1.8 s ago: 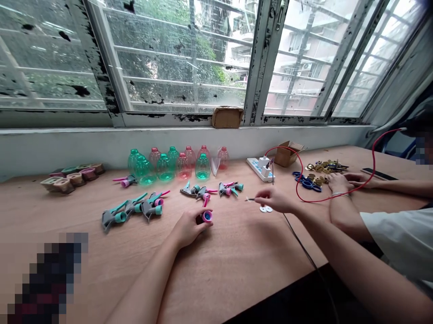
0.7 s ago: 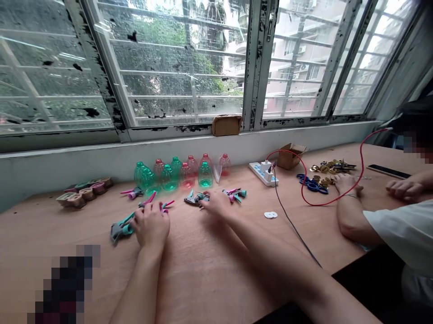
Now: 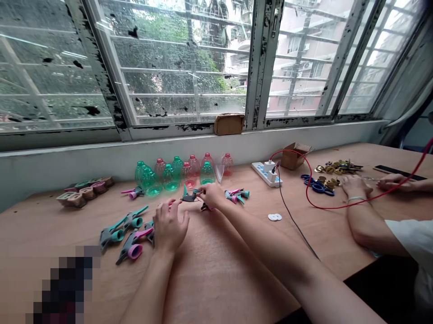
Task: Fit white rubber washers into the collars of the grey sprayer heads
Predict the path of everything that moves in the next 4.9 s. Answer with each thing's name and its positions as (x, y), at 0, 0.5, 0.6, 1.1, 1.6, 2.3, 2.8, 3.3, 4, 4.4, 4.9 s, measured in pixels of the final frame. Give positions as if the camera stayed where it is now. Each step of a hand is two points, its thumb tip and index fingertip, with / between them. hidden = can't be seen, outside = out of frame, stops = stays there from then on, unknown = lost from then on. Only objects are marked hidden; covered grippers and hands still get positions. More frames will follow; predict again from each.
grey sprayer head with teal collar: (191, 195) (206, 225) (207, 227) (203, 222) (205, 223) (206, 224) (205, 221) (207, 225) (206, 224) (205, 227) (205, 222)
metal tweezers: hidden (219, 226) (219, 227) (219, 218) (219, 219) (219, 223) (219, 219) (220, 222) (218, 221) (217, 227) (217, 222)
white rubber washer: hidden hidden hidden (207, 223) (208, 223) (209, 223) (208, 221) hidden hidden hidden (279, 262)
left hand: (185, 212)/(182, 202) (210, 230)/(211, 216) (209, 231)/(212, 217) (207, 228)/(210, 215) (210, 228)/(212, 216) (213, 229)/(214, 220) (212, 225)/(211, 215) (212, 231)/(215, 222) (210, 230)/(213, 222) (211, 234)/(214, 225) (212, 228)/(212, 218)
right hand: (198, 194)/(199, 194) (217, 229)/(213, 230) (215, 230)/(212, 230) (218, 220)/(214, 218) (220, 219)/(218, 222) (220, 224)/(223, 233) (220, 219)/(221, 224) (222, 223)/(229, 231) (221, 221)/(225, 228) (220, 228)/(222, 235) (218, 224)/(215, 227)

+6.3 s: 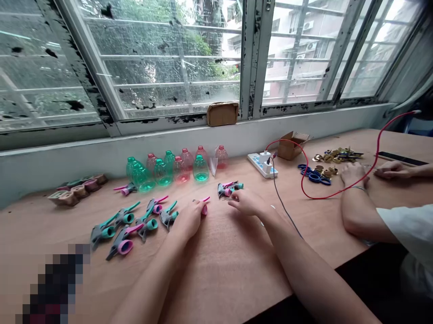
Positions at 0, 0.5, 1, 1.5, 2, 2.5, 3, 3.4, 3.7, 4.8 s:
grey sprayer head with pink collar: (202, 209) (202, 219) (203, 218) (205, 220) (201, 219) stops
metal tweezers: (227, 200) (215, 212) (215, 213) (216, 219) (213, 219) (210, 217) (212, 213) (213, 218) (212, 219) (210, 216)
left hand: (201, 212)/(208, 210) (203, 222)/(207, 211) (207, 223)/(210, 213) (206, 225)/(214, 217) (203, 225)/(211, 215) (203, 222)/(207, 213) (202, 222)/(206, 210) (202, 224)/(208, 214) (199, 224)/(208, 214) (205, 221)/(206, 212)
right hand: (229, 202)/(232, 205) (218, 214)/(221, 219) (215, 213)/(215, 214) (219, 218)/(226, 225) (213, 220)/(219, 226) (211, 218)/(220, 226) (212, 213)/(214, 218) (214, 218)/(221, 223) (212, 219)/(217, 225) (211, 217)/(210, 219)

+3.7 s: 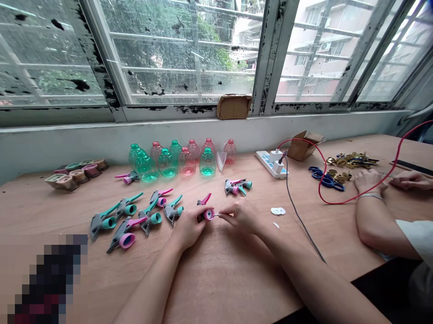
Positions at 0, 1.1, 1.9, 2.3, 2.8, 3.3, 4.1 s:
metal tweezers: (220, 215) (218, 212) (222, 209) (223, 214) (225, 216) (220, 213) (225, 200)
right hand: (220, 215)/(225, 221) (220, 213)/(218, 215) (222, 209)/(225, 214) (223, 214)/(228, 219) (224, 218)/(223, 222) (220, 214)/(220, 218) (225, 205)/(224, 209)

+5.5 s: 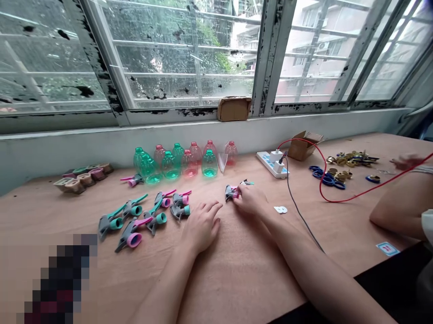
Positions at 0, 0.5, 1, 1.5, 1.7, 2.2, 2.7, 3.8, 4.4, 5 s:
grey sprayer head with pink collar: (232, 192) (220, 216) (214, 211) (212, 214) (213, 214) (215, 214) (212, 214) (209, 212) stops
metal tweezers: (238, 189) (234, 192) (228, 197) (226, 210) (226, 212) (227, 215) (226, 214) (222, 210) (220, 208) (233, 202)
left hand: (217, 219)/(224, 206) (219, 225)/(224, 206) (214, 216)/(219, 207) (215, 218)/(219, 211) (215, 219)/(221, 211) (216, 220)/(223, 211) (216, 219)/(222, 211) (216, 215)/(215, 204) (218, 213)/(216, 204) (211, 214)/(212, 199)
right hand: (236, 197)/(238, 194) (225, 219)/(219, 211) (228, 202)/(224, 201) (226, 209)/(227, 212) (226, 211)/(232, 217) (227, 215)/(231, 218) (226, 214)/(229, 217) (223, 210)/(223, 212) (222, 209)/(221, 210) (234, 202)/(233, 204)

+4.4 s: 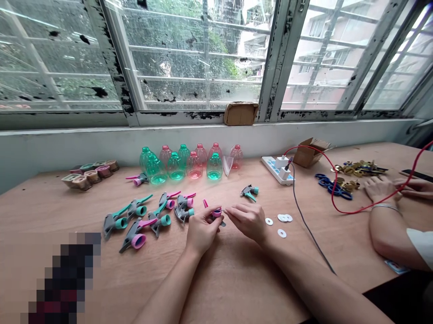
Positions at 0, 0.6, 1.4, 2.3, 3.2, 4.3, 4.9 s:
grey sprayer head with pink collar: (214, 214) (214, 213) (170, 201) (173, 206) stops
grey sprayer head with teal collar: (249, 192) (249, 192) (249, 192) (217, 228) (217, 218) (217, 223) (214, 219)
metal tweezers: (226, 212) (239, 206) hidden (233, 205) (232, 209) (231, 219) (229, 211)
left hand: (224, 216)/(222, 207) (216, 217)/(218, 202) (188, 205)/(186, 192) (218, 224)/(221, 213) (225, 219)/(223, 209) (221, 226)/(226, 213) (224, 223)/(221, 215)
right hand: (228, 213)/(226, 213) (241, 207)/(240, 208) (277, 202)/(276, 198) (236, 208)/(233, 208) (234, 211)/(228, 211) (231, 219)/(237, 226) (230, 212)/(230, 215)

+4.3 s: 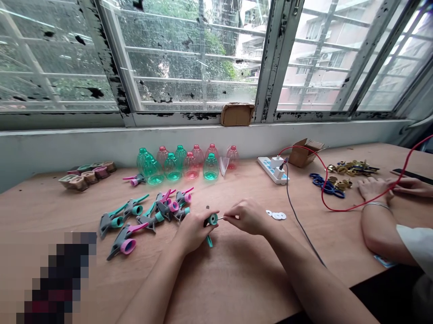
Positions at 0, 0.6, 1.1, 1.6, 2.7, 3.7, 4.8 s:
grey sprayer head with teal collar: (211, 221) (209, 218) (212, 219) (215, 224) (212, 218) (208, 213) (158, 204)
metal tweezers: (225, 218) (223, 210) (224, 213) (228, 219) (223, 212) (259, 193) (229, 196)
white rubber washer: (214, 220) (212, 215) (215, 217) (219, 223) (214, 215) (261, 202) hidden
left hand: (215, 225)/(221, 212) (218, 221)/(216, 214) (220, 221)/(219, 214) (221, 229)/(226, 219) (219, 222)/(219, 211) (216, 215)/(216, 204) (164, 200)/(170, 190)
right hand: (225, 217)/(231, 224) (224, 211)/(224, 213) (227, 213)/(228, 219) (231, 218)/(236, 226) (224, 214)/(218, 213) (263, 199)/(264, 204) (238, 200)/(235, 190)

